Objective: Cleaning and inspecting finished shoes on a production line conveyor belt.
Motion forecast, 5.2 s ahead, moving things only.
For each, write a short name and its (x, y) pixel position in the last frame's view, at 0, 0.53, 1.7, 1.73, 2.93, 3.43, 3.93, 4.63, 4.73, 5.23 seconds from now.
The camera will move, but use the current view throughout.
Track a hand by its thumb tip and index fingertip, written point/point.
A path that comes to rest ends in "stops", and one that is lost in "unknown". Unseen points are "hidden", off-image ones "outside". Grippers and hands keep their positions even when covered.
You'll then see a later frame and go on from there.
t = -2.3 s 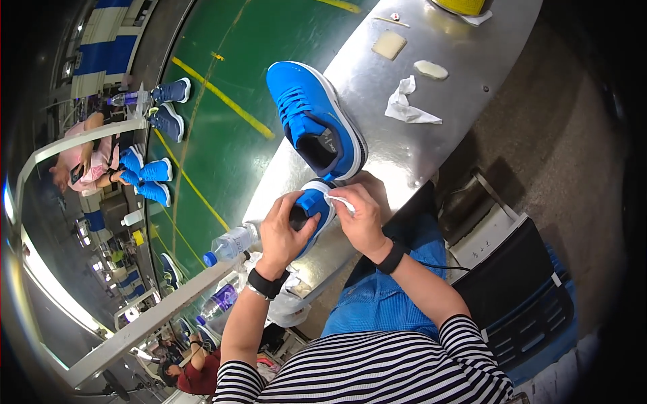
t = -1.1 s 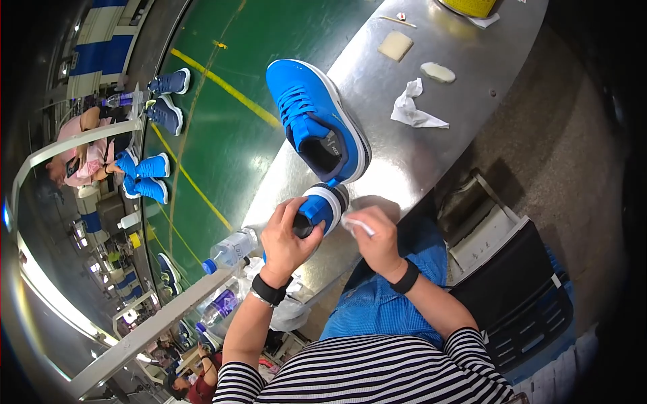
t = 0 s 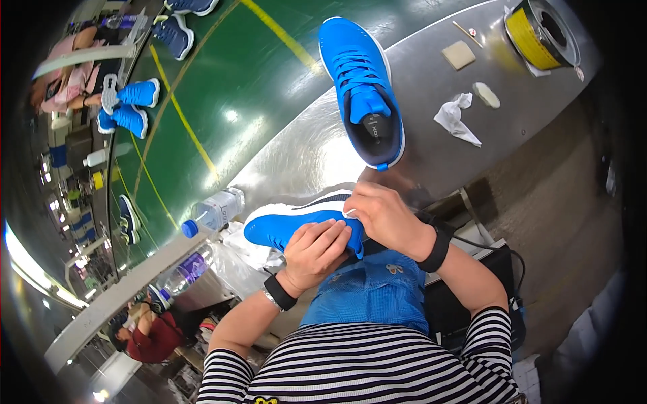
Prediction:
bright blue sneaker: (301, 224) (298, 228) (301, 223) (301, 222) (313, 207) (305, 205) (304, 204) (312, 188) (311, 183) (305, 196)
white wiping cloth: (350, 212) (354, 211) (360, 215) (365, 220) (334, 228) (397, 230) (375, 251) (394, 208) (394, 201) (332, 179)
left hand: (342, 249)/(348, 230) (347, 248)/(353, 232) (344, 246)/(349, 227) (343, 246)/(348, 227) (325, 206)/(309, 182) (318, 254)/(341, 251) (319, 253)/(337, 248) (332, 251)/(352, 242) (333, 249)/(353, 239) (317, 242)/(332, 224)
right hand: (355, 212)/(352, 211) (356, 212)/(348, 209) (371, 219)/(364, 218) (375, 222)/(368, 220) (334, 224)/(331, 218) (390, 223)/(387, 217) (368, 249)/(368, 243) (388, 204)/(388, 198) (388, 198)/(388, 191) (320, 180)/(321, 174)

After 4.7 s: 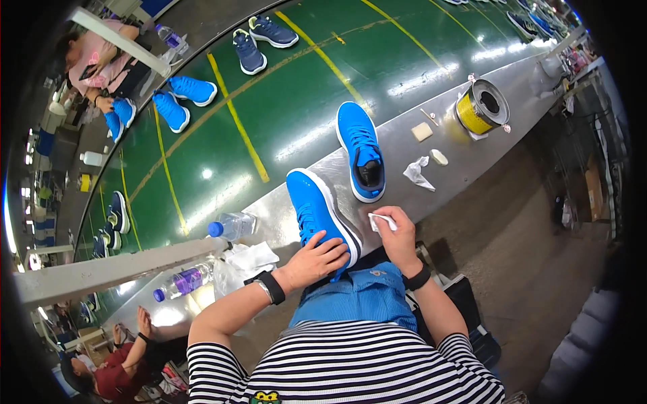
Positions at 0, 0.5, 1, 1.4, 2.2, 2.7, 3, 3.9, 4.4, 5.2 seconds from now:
bright blue sneaker: (319, 213) (313, 221) (315, 219) (314, 219) (315, 219) (316, 218) (317, 218) (324, 163) (359, 68) (414, 43)
bright blue sneaker: (361, 150) (361, 150) (361, 150) (361, 150) (361, 150) (361, 150) (361, 150) (357, 150) (376, 61) (430, 29)
white wiping cloth: (382, 221) (337, 212) (339, 214) (340, 215) (337, 203) (341, 197) (334, 204) (379, 216) (400, 111) (408, 157)
left hand: (331, 268)/(349, 256) (319, 261)/(334, 243) (325, 260)/(336, 243) (324, 261)/(340, 241) (326, 260)/(342, 241) (325, 259)/(341, 240) (326, 259)/(340, 239) (343, 196)/(356, 184) (377, 89)/(382, 81) (381, 186)/(379, 170)
right hand: (378, 219)/(378, 214) (328, 210)/(329, 207) (330, 210)/(332, 207) (328, 211)/(331, 207) (327, 200)/(329, 197) (331, 192)/(333, 191) (324, 203)/(327, 200) (379, 215)/(371, 199) (404, 106)/(394, 88) (411, 155)/(405, 153)

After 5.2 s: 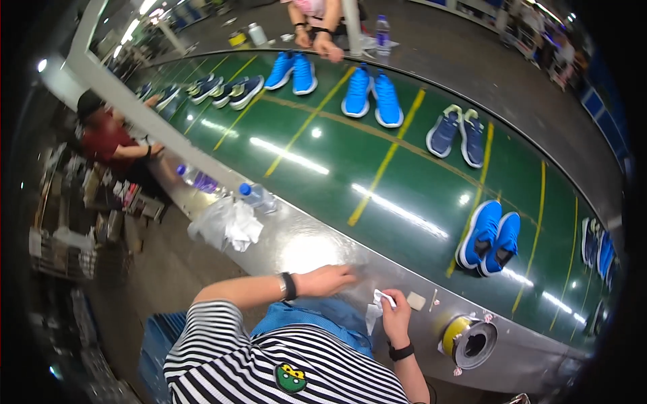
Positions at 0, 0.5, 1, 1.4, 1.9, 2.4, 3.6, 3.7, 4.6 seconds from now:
navy sneaker with lime lining: (228, 92) (228, 92) (228, 92) (228, 92) (236, 89) (197, 126) (278, 242) (284, 239) (284, 242)
navy sneaker with lime lining: (247, 92) (247, 92) (247, 92) (247, 92) (249, 98) (218, 115) (320, 251) (320, 254) (328, 261)
white wiping cloth: (384, 298) (385, 284) stops
white wiping cloth: (372, 316) (372, 316) (372, 316) (372, 316) (372, 316) (372, 316) (372, 316) (372, 316) (386, 314)
left hand: (344, 288)/(356, 281) (218, 245)/(220, 244) (223, 148)/(226, 133) (256, 106)/(261, 104) (245, 106)/(247, 108) (219, 135)/(221, 128) (288, 282)/(287, 270) (290, 284)/(290, 274) (272, 259)/(280, 235)
right hand: (384, 299)/(384, 294) (390, 270)/(395, 266) (172, 143)/(208, 117) (186, 178)/(203, 151) (171, 168)/(180, 149) (169, 140)/(185, 127) (352, 300)/(362, 288) (358, 297)/(368, 285) (371, 312)/(381, 305)

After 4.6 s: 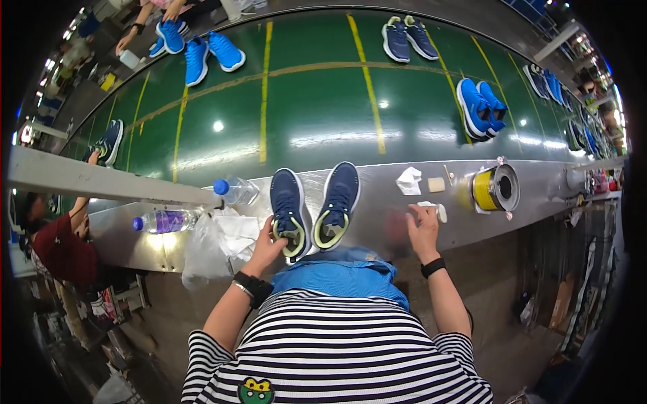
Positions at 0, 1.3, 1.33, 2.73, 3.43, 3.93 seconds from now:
navy sneaker with lime lining: (289, 213) (294, 211) (295, 211) (319, 210) (325, 203) (325, 203)
navy sneaker with lime lining: (336, 205) (352, 204) stops
white wiping cloth: (425, 209) (427, 213) (427, 213) (427, 213) (421, 210) (480, 201)
left hand: (286, 241)/(274, 215) (291, 229)/(294, 221) (291, 230)/(294, 221) (291, 234)/(291, 223) (254, 237)/(250, 235) (293, 214)/(289, 209)
right hand: (408, 219)/(412, 206) (367, 216)/(362, 206) (367, 217)/(362, 207) (359, 229)/(358, 223) (423, 216)/(425, 211) (476, 201)/(480, 196)

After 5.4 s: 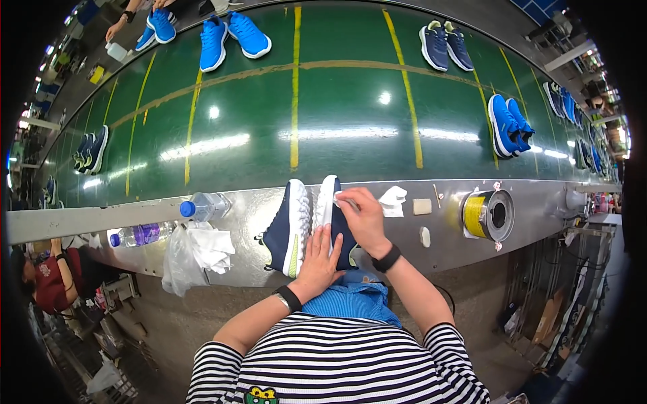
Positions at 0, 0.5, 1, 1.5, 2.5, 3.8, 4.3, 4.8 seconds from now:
navy sneaker with lime lining: (335, 222) (338, 222) (336, 224) (335, 228) (331, 235) stops
white wiping cloth: (338, 199) (335, 180) (336, 199) (336, 181) (299, 201) (306, 178) (305, 194) (310, 184)
right hand: (343, 203)/(342, 197) (337, 184)/(336, 183) (336, 197)/(337, 197) (339, 182)/(339, 182) (301, 197)/(299, 197) (307, 172)/(309, 173) (308, 192)/(306, 191) (312, 181)/(308, 178)

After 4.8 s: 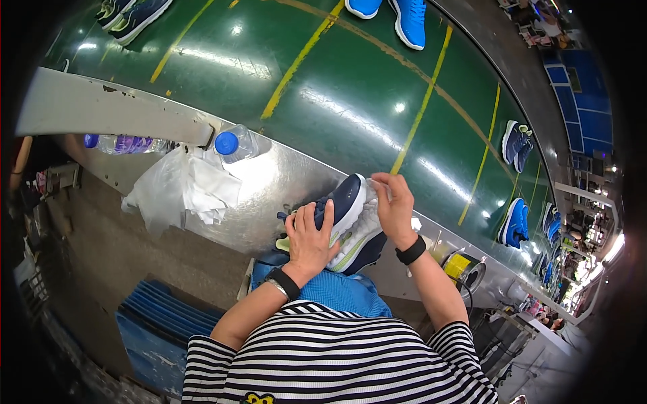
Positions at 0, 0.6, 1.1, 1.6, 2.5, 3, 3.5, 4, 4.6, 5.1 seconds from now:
navy sneaker with lime lining: (337, 213) (339, 214) (338, 213) (317, 216) (326, 209) stops
white wiping cloth: (372, 188) (364, 191) (370, 197) (351, 192) (347, 180) (348, 181) (349, 185) (346, 176) (333, 170) (337, 171)
left hand: (335, 242)/(331, 203) (336, 242)/(334, 205) (336, 241)/(331, 204) (325, 229)/(306, 185) (329, 225)/(309, 187) stops
right hand: (377, 187)/(375, 181) (367, 191)/(366, 188) (370, 192)/(370, 191) (348, 182)/(348, 182) (344, 174)/(348, 177) (344, 174)/(348, 177) (344, 177)/(347, 178) (342, 172)/(343, 171) (336, 166)/(336, 165) (340, 169)/(341, 166)

